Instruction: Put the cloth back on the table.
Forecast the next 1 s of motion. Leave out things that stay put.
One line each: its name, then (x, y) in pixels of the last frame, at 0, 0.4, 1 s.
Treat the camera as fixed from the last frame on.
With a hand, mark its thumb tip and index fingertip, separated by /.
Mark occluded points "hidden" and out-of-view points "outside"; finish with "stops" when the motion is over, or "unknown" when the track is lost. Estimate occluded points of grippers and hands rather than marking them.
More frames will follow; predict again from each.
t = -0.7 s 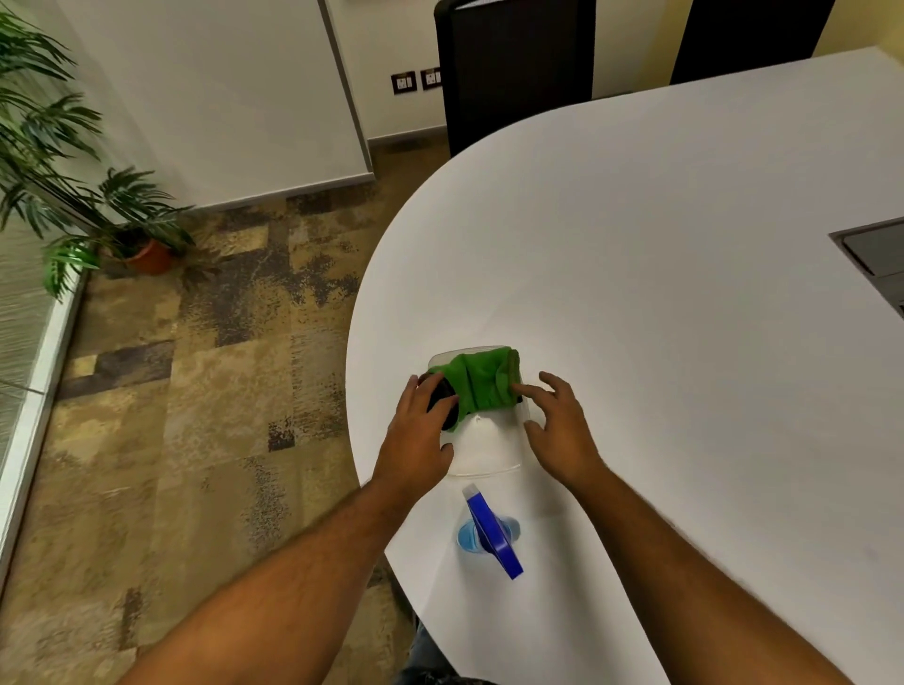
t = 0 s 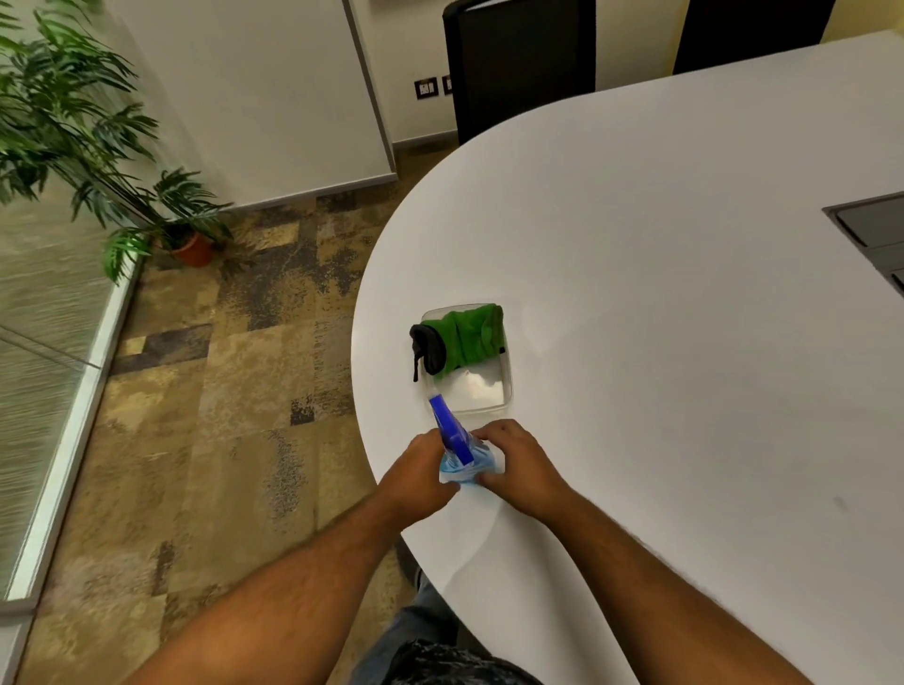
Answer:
blue spray bottle: (462, 449) (462, 402) (471, 363)
left hand: (463, 479)/(457, 442) (467, 432)/(461, 395) (467, 391)/(460, 368)
right hand: (470, 471)/(474, 436) (477, 428)/(478, 393) (475, 387)/(474, 366)

